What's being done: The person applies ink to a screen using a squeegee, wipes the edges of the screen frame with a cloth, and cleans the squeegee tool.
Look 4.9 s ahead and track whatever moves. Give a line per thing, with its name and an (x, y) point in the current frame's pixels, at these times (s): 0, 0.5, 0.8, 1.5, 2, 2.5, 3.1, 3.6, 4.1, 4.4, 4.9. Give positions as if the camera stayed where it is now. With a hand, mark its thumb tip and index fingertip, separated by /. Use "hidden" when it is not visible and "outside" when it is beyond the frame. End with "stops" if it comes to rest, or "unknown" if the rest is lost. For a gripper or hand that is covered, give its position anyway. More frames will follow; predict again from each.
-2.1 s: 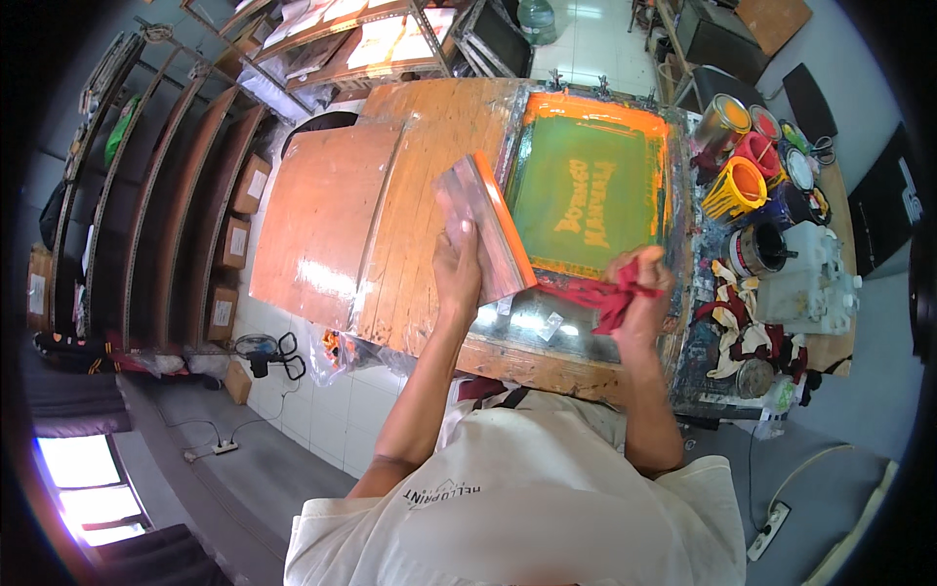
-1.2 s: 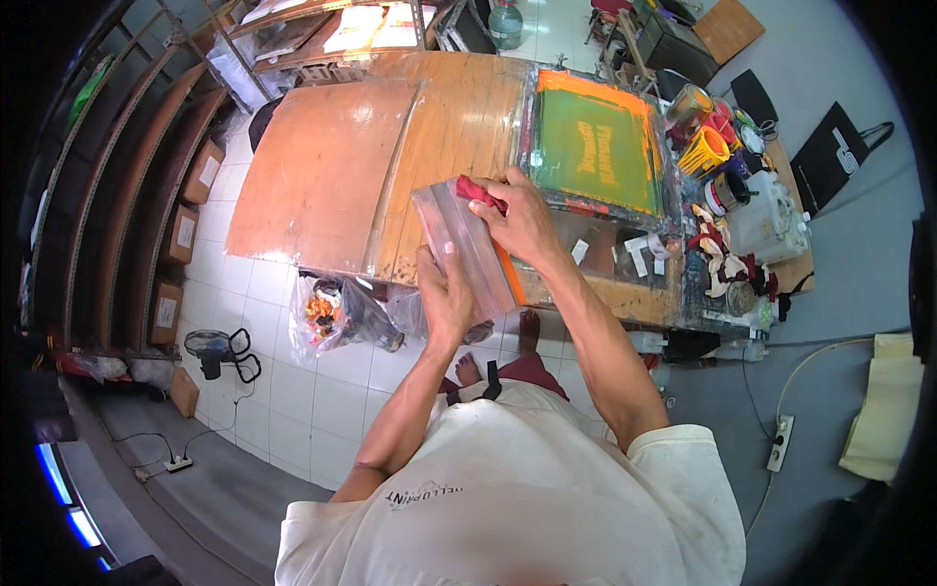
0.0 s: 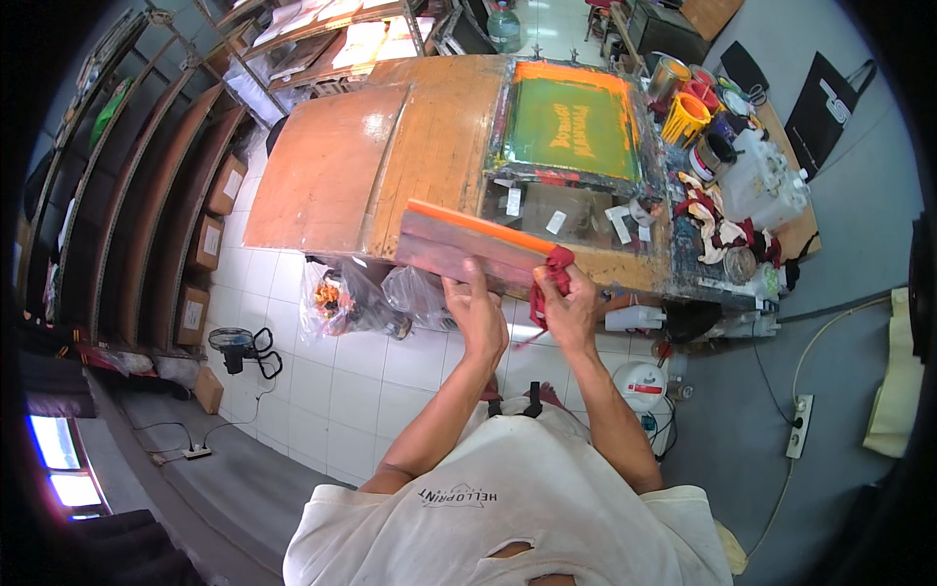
squeegee with orange blade: (477, 249) (530, 279) (536, 289) (561, 291) (553, 283) (603, 332) (570, 363) (558, 319) hidden hidden hidden
red wiping cloth: (550, 281) (622, 296) (588, 258) (625, 292) (634, 354) (597, 328) (598, 408) (556, 358) hidden hidden hidden
left hand: (465, 259)/(465, 246) (527, 290)/(508, 268) (565, 308)/(537, 282) (567, 309)/(539, 279) (567, 277)/(604, 283) (599, 317)/(629, 339) (568, 348)/(573, 368) (467, 401)/(458, 379) (448, 408)/(427, 376) (451, 414)/(425, 387) (454, 423)/(429, 402)
right hand: (536, 269)/(542, 272) (622, 295)/(635, 279) (585, 292)/(594, 266) (622, 306)/(626, 292) (640, 313)/(645, 317) (594, 360)/(601, 338) (613, 393)/(598, 394) (559, 337)/(552, 343) (499, 269)/(500, 275) (516, 287)/(524, 294) (541, 340)/(550, 349)

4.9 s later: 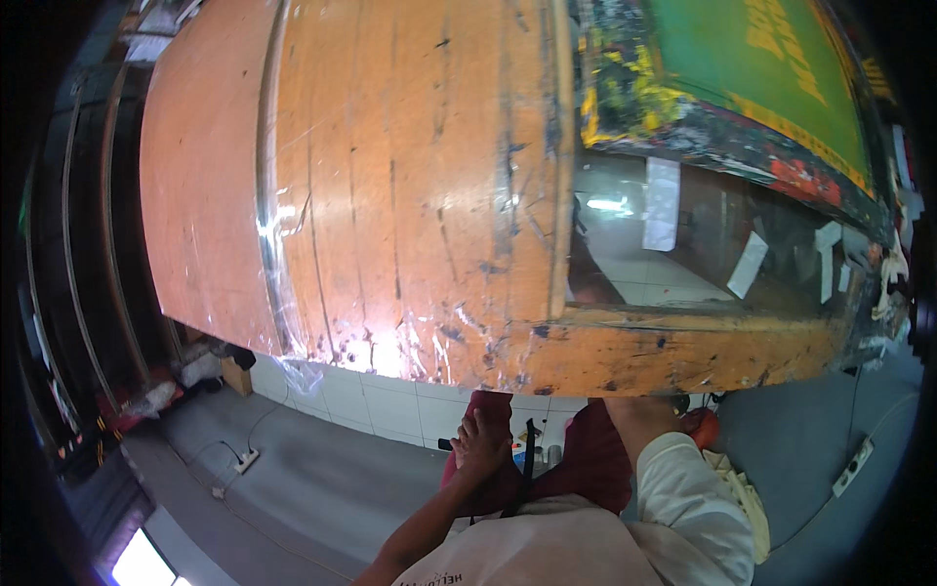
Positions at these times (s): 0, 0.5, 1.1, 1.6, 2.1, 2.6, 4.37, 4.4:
red wiping cloth: hidden hidden (879, 457) (905, 252) (906, 292) stops
green printing screen with orange ink: (754, 66) (754, 66) (754, 66) (754, 66) (672, 37) stops
left hand: (509, 443)/(475, 412) (559, 525)/(572, 500) unknown

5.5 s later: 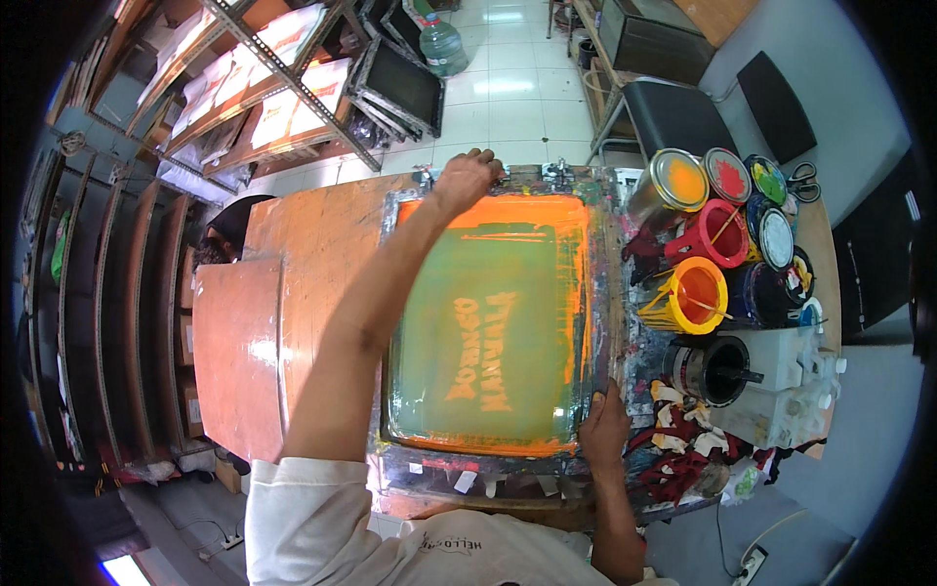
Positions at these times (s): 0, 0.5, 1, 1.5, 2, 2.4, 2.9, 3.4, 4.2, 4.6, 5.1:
green printing screen with orange ink: (489, 322) (503, 318) (497, 322) (494, 322) (498, 323) (513, 318) (521, 311) (522, 317) (518, 320) stops
left hand: (492, 175)/(501, 164) (485, 161)/(490, 167) (547, 290)/(560, 292) (492, 200)/(460, 171) (590, 301)/(600, 269) (549, 180)/(568, 160) (556, 175)/(556, 167) (535, 169)/(537, 160) (595, 340)/(608, 333) (557, 204)/(525, 169) (622, 317)/(640, 302)

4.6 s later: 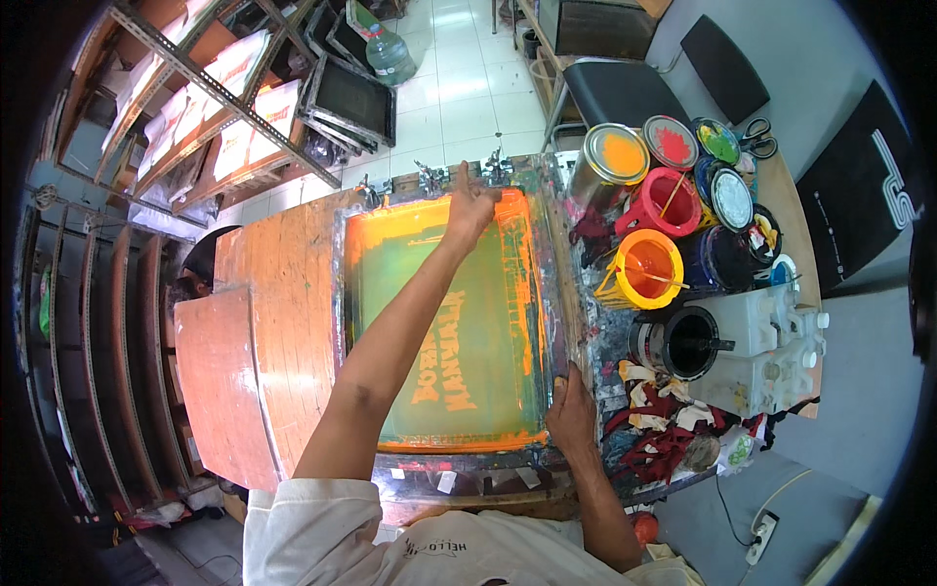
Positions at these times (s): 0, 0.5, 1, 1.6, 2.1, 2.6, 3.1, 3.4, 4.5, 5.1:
left hand: (497, 198)/(463, 168) (574, 301)/(592, 284) (514, 208)/(505, 174) (515, 202)/(506, 174) (427, 182)/(407, 155) (501, 294)/(510, 266) (389, 213)/(359, 195) (410, 217)/(374, 198) (444, 191)/(430, 180) (506, 179)/(490, 168)

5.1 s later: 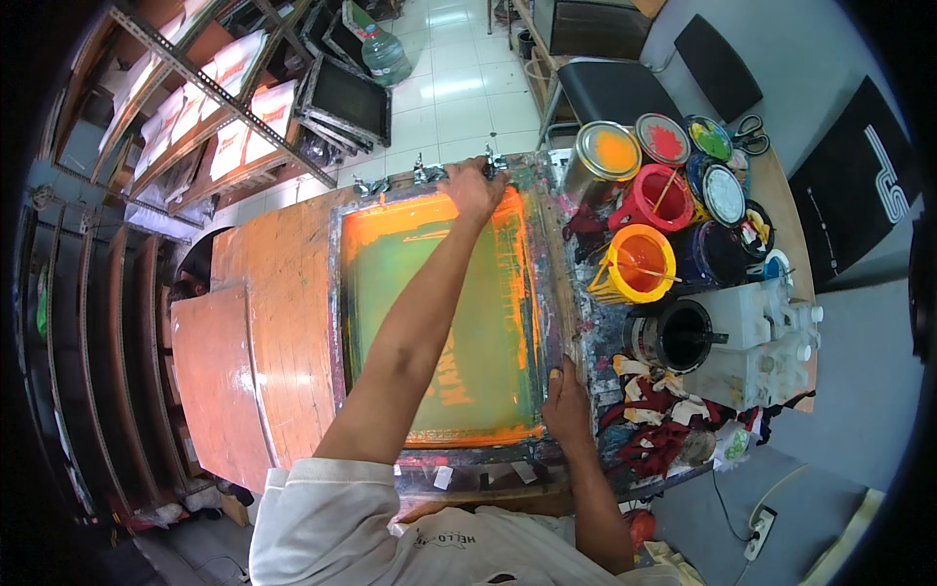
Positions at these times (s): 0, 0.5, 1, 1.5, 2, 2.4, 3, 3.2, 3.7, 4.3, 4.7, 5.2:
green printing screen with orange ink: (441, 318) (441, 316) (403, 346) (394, 349) (379, 372) (370, 381) (365, 366) (370, 361) (370, 354) (366, 358) (366, 356) (316, 394)
yellow cup of orange ink: (635, 265) (635, 265) (635, 265) (635, 265) (635, 265) (635, 265) (635, 265) (635, 265) (617, 250) (594, 342) (612, 349) (612, 349)
left hand: (501, 176)/(486, 165) (444, 238)/(440, 209) (320, 453)/(339, 438) (313, 457)/(339, 440) (308, 470)/(332, 427) (307, 467)/(339, 423) (331, 446)/(343, 446) (320, 448)/(334, 445) (314, 451)/(327, 442) (302, 446)/(316, 437) (298, 444)/(318, 447) (240, 479)/(260, 477)
right hand: (557, 376)/(565, 355) (552, 369)/(563, 350) (500, 407)/(514, 386) (555, 415)/(562, 394) (472, 432)/(493, 391) (473, 428)/(493, 394) (512, 399)/(539, 363) (617, 279)/(677, 219) (599, 273)/(652, 198) (581, 373)/(629, 298) (484, 377)/(500, 351) (433, 431)/(435, 414)

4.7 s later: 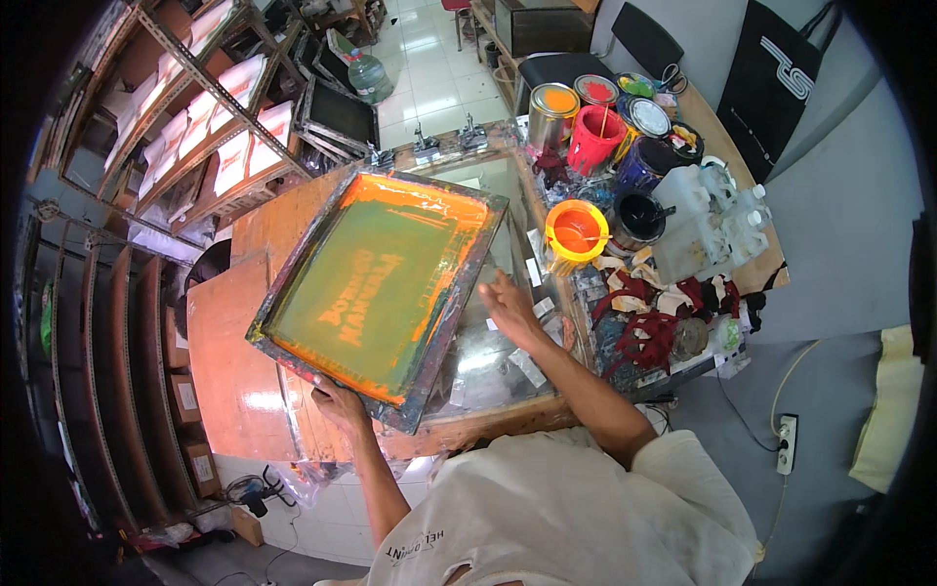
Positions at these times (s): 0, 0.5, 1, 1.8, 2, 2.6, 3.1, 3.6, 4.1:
green printing screen with orange ink: (376, 289) (338, 296) (375, 222) (375, 188) (364, 196) (362, 201) (370, 196) stops
small white scraper card: hidden hidden hidden hidden (681, 145) (681, 145) (691, 149) (688, 147) (712, 131)
small orange-stained scraper: hidden hidden (696, 138) (684, 132) stops
left hand: (315, 376)/(334, 386) (256, 407)/(276, 413) (219, 330)/(225, 318) (198, 322)/(189, 312) (193, 340)/(182, 331) (191, 340)/(179, 332) (202, 331)/(199, 320) (200, 331)/(196, 322) (204, 323)/(191, 319)
right hand: (479, 289)/(491, 272) (440, 305)/(441, 306) (503, 290)/(488, 306) (688, 143)/(687, 127) (674, 141)/(671, 130) (677, 137)/(682, 125) (689, 154)/(697, 146) (686, 153)/(693, 148) (710, 136)/(706, 131)

